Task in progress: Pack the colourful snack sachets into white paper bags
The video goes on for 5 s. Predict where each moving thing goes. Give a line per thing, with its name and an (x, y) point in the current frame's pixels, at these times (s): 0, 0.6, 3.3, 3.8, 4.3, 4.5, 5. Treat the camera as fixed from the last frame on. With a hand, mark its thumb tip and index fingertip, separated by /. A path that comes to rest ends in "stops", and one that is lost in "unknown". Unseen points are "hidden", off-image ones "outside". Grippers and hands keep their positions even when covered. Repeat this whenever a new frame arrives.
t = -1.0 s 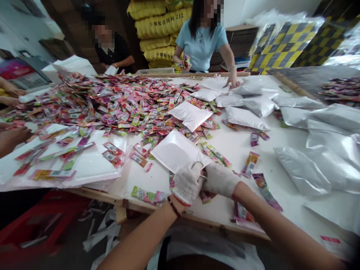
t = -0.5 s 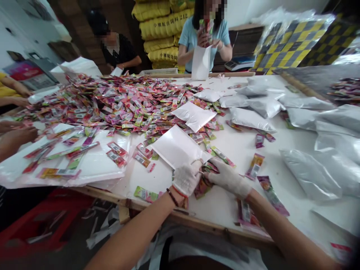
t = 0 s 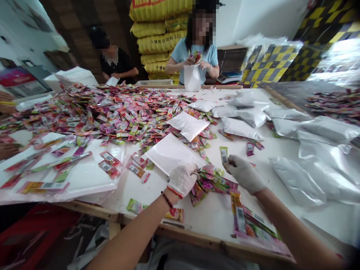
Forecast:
white paper bag: (172, 156) (165, 157) (182, 223) (177, 238) (179, 235) (180, 225) (181, 216)
bunch of colourful snack sachets: (208, 182) (201, 185) hidden hidden hidden hidden hidden
left hand: (197, 173)/(199, 173) (197, 170)/(201, 169) (174, 261)/outside (136, 252)/(140, 231) outside (142, 267)/(148, 265) (158, 255)/(164, 257)
right hand: (224, 165)/(223, 167) (199, 175)/(199, 175) outside unknown

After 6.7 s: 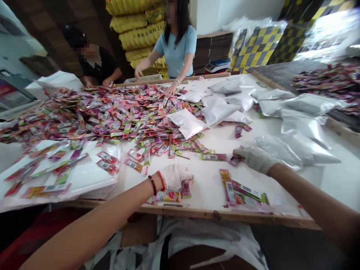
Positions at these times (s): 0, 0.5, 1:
orange snack sachet: (236, 158) (242, 184) hidden
handful of green and pink sachets: (184, 187) (174, 195) (230, 192)
left hand: (184, 181)/(188, 179) (169, 194)/(171, 191) (230, 189)/(229, 186)
right hand: (242, 156)/(235, 154) (244, 188)/(245, 185) (218, 159)/(216, 157)

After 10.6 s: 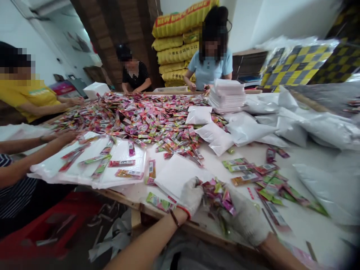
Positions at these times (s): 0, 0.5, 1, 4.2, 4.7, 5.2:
white paper bag: (180, 178) (173, 177) (179, 170) (193, 232) (188, 236) (189, 213)
bunch of colourful snack sachets: (218, 199) (212, 190) (208, 192) hidden hidden hidden
left hand: (204, 188)/(206, 188) (206, 182)/(208, 184) (207, 183)/(209, 186) (175, 250)/(173, 268) (157, 251)/(172, 246) (167, 241)/(175, 239)
right hand: (220, 204)/(217, 188) (209, 191)/(209, 186) (207, 197)/(207, 189) outside (226, 269)/(216, 260) (222, 229)/(225, 240)

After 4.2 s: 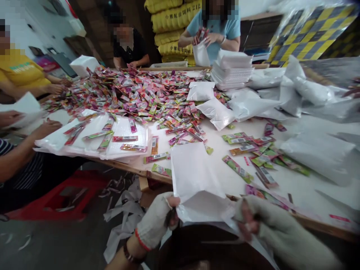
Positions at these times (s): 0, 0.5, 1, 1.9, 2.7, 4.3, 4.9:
white paper bag: (197, 184) (192, 188) (193, 173) (191, 167) hidden hidden hidden
heap of colourful snack sachets: hidden hidden hidden (261, 149) (200, 148) (200, 163) (196, 167)
left hand: (181, 199)/(179, 212) (165, 203)/(178, 198) (174, 194)/(181, 193) (203, 191)/(202, 169) (192, 142)/(189, 135) (203, 135)/(199, 136) (184, 136)/(183, 136)
right hand: (241, 219)/(247, 232) (223, 208)/(215, 205) (220, 185)/(222, 194) (201, 175)/(204, 176) (205, 149)/(209, 137) (213, 146)/(208, 145) (235, 137)/(241, 135)

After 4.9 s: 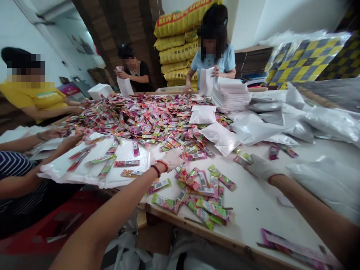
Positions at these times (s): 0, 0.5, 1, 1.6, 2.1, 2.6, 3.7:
small bunch of green sachets: (242, 160) (230, 160) (233, 161) (206, 174) (209, 169) (200, 157) (190, 158)
small bunch of red sachets: hidden (189, 159) (183, 162) (177, 160) (169, 173) (178, 152) (177, 145)
left hand: (187, 163)/(186, 162) (186, 168)/(189, 161) (180, 169)/(183, 164) (171, 168)/(174, 165) (165, 176)/(166, 173) (180, 146)/(178, 142) (173, 148)/(174, 147)
right hand: (242, 163)/(248, 160) (229, 169)/(229, 163) (231, 166)/(227, 157) (204, 179)/(198, 172) (213, 171)/(212, 168) (202, 159)/(200, 160) (193, 159)/(193, 158)

